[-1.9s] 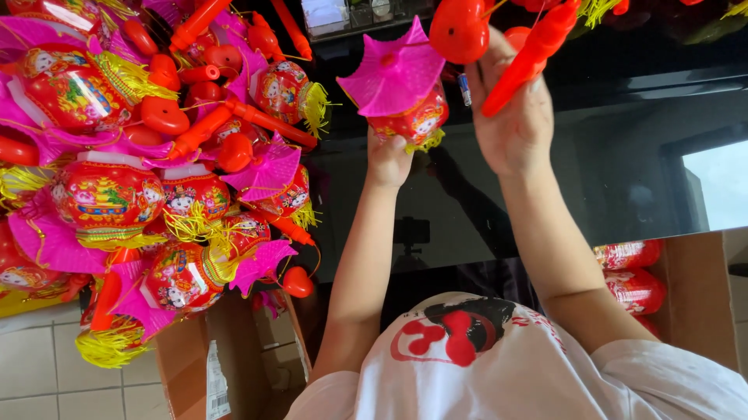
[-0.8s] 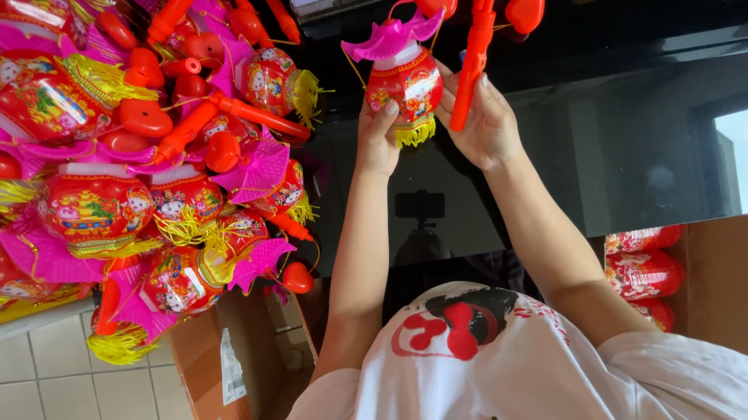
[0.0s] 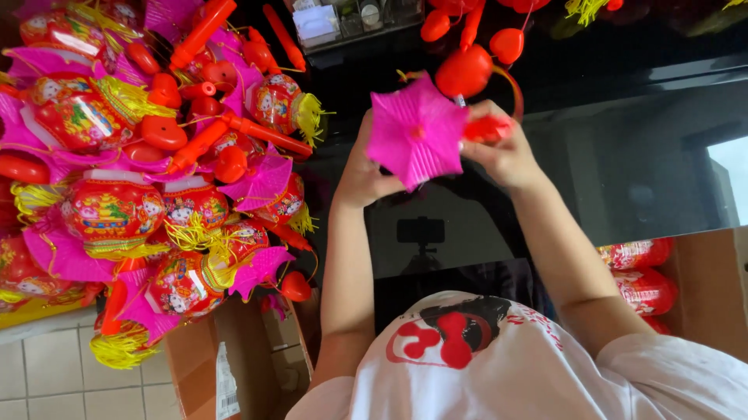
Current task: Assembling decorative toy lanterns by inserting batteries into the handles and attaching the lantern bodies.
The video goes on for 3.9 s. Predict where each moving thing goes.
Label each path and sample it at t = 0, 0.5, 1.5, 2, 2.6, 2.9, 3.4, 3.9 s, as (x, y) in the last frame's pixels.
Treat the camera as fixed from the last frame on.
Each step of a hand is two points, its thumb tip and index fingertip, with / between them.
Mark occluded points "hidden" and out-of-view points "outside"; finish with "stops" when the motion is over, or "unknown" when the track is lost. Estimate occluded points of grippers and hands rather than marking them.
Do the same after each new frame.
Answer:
red toy lantern with pink roof and handle: (418, 134) (435, 204) (398, 193) (297, 249) (265, 219) (273, 250) (273, 250) hidden
left hand: (419, 181)/(392, 107) (426, 219)/(428, 214) (414, 211)/(390, 180) (318, 284)/(288, 246) (270, 227)/(280, 227) (280, 246)/(292, 249) (262, 318)/(257, 328) (241, 199)/(227, 178)
right hand: (455, 150)/(459, 122) (503, 221)/(481, 218) (438, 187)/(429, 172) (341, 250)/(326, 227) (282, 223)/(276, 197) (276, 302)/(270, 294) (356, 233)/(336, 215) (265, 206)/(286, 127)

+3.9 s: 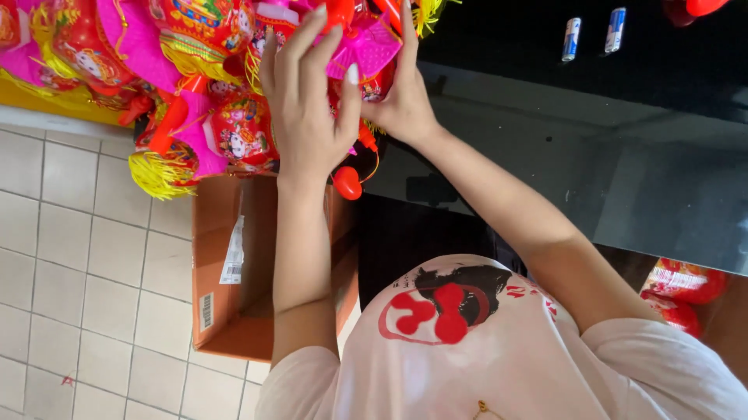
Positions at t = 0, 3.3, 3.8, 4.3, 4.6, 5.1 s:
red toy lantern with pink roof and handle: hidden hidden hidden (640, 39) (634, 8) (608, 85)

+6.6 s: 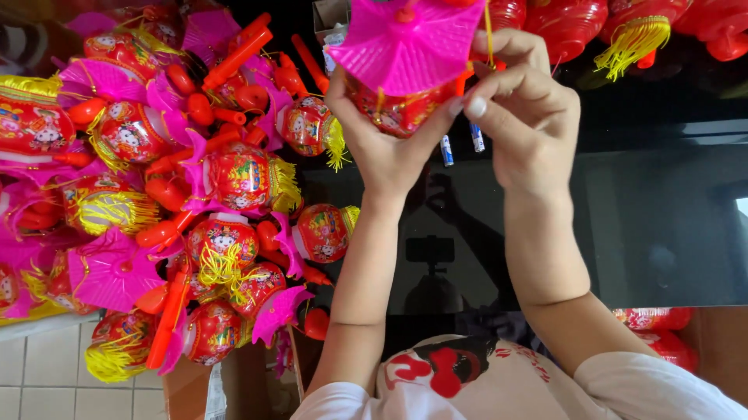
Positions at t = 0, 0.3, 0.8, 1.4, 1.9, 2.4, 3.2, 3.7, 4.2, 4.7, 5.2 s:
red toy lantern with pink roof and handle: (403, 76) (401, 75) (467, 107) (509, 162) (437, 173) (412, 147) (432, 215) (469, 236) (456, 224) (477, 185) (529, 156)
left hand: (455, 108)/(351, 57) (452, 109)/(346, 55) (417, 141)/(413, 151) (415, 156)/(412, 109) (419, 119)/(408, 119) (374, 116)/(371, 114) (425, 198)/(431, 156) (461, 199)/(465, 169) (446, 179)/(440, 147) (444, 176)/(439, 146) (448, 229)/(443, 188)
right hand: (469, 98)/(474, 96) (455, 117)/(474, 82) (505, 115)/(505, 41) (494, 135)/(490, 95) (471, 157)/(457, 140) (468, 162)/(455, 171) (480, 169)/(469, 113) (501, 184)/(483, 172) (491, 191)/(483, 182) (461, 225)/(525, 148) (489, 202)/(551, 141)

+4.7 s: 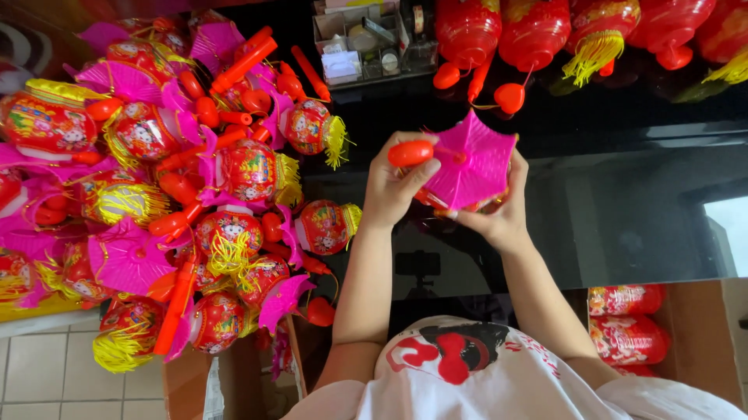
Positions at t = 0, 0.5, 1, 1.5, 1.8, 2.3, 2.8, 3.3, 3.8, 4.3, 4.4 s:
red toy lantern with pink roof and handle: (465, 173) (509, 145) (498, 149) (462, 169) (416, 169) (419, 168) (465, 196) (414, 163) (405, 159) (409, 155) (409, 154)
left hand: (436, 163)/(431, 137) (441, 212)/(435, 175) (405, 185)/(406, 179) (420, 167)/(451, 153) (473, 174)/(481, 142) (481, 196)/(477, 167) (438, 231)/(403, 136) (424, 200)/(402, 151) (408, 183)/(389, 143) (426, 187)/(392, 146) (432, 187)/(394, 148)
right hand: (452, 211)/(505, 140) (476, 189)/(528, 133) (483, 177)/(512, 133) (459, 188)/(460, 156) (469, 209)/(477, 179) (486, 198)/(498, 161) (513, 173)/(521, 142) (525, 147)/(526, 130) (479, 161)/(469, 149) (440, 191)/(448, 167) (429, 186)/(445, 161)

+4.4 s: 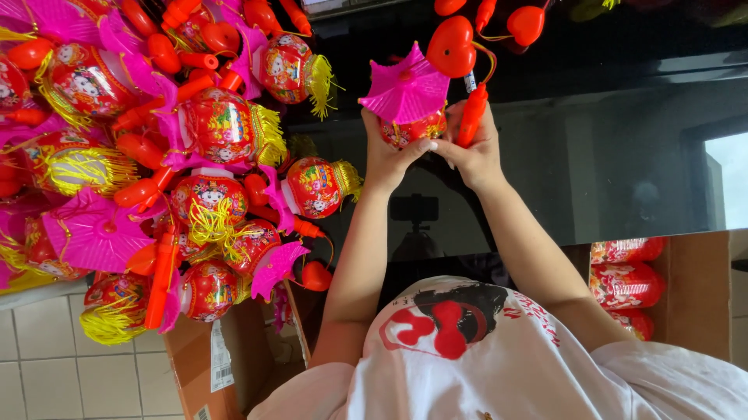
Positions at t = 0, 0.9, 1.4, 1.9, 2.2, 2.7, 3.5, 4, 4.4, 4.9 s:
red toy lantern with pink roof and handle: (408, 105) (403, 105) (408, 111) (404, 105) (408, 106) (413, 111) (412, 99) (446, 99) (474, 99) (482, 116)
left hand: (435, 144)/(390, 98) (399, 132)/(379, 99) (391, 135)/(383, 103) (393, 124)/(385, 97) (396, 122)/(387, 95) (411, 125)/(399, 93) (420, 132)/(373, 83) (440, 147)/(416, 94) (404, 119)/(407, 109) (423, 123)/(425, 109)
right hand: (431, 142)/(450, 112) (449, 127)/(455, 96) (478, 125)/(464, 107) (477, 112)/(465, 97) (484, 109)/(465, 108) (490, 108)/(463, 118) (474, 119)/(467, 93) (448, 141)/(464, 108) (484, 138)/(476, 120) (482, 141)/(478, 115)

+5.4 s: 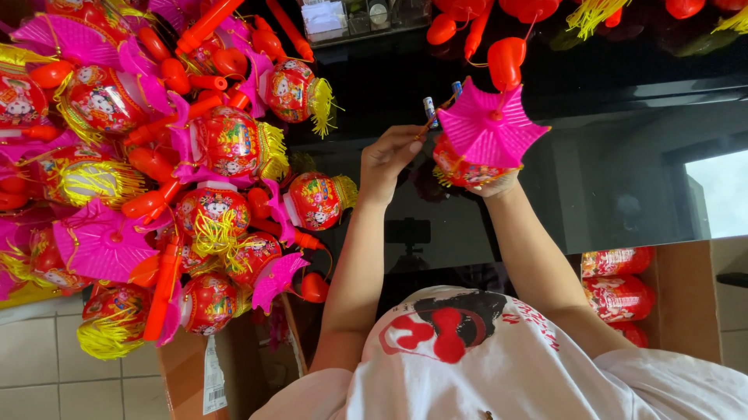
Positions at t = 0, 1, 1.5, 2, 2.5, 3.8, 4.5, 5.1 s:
red toy lantern with pink roof and handle: (482, 140) (450, 135) (427, 127) (400, 122) stops
left hand: (420, 146)/(422, 141) (402, 153)/(408, 114) (443, 175)/(403, 113) (417, 148)/(382, 112) (420, 150)/(384, 114) stops
right hand: (521, 196)/(520, 164) (451, 168)/(458, 121) (442, 166)/(450, 121) (473, 126)/(445, 114) (458, 133)/(450, 111) (459, 134)/(448, 115) stops

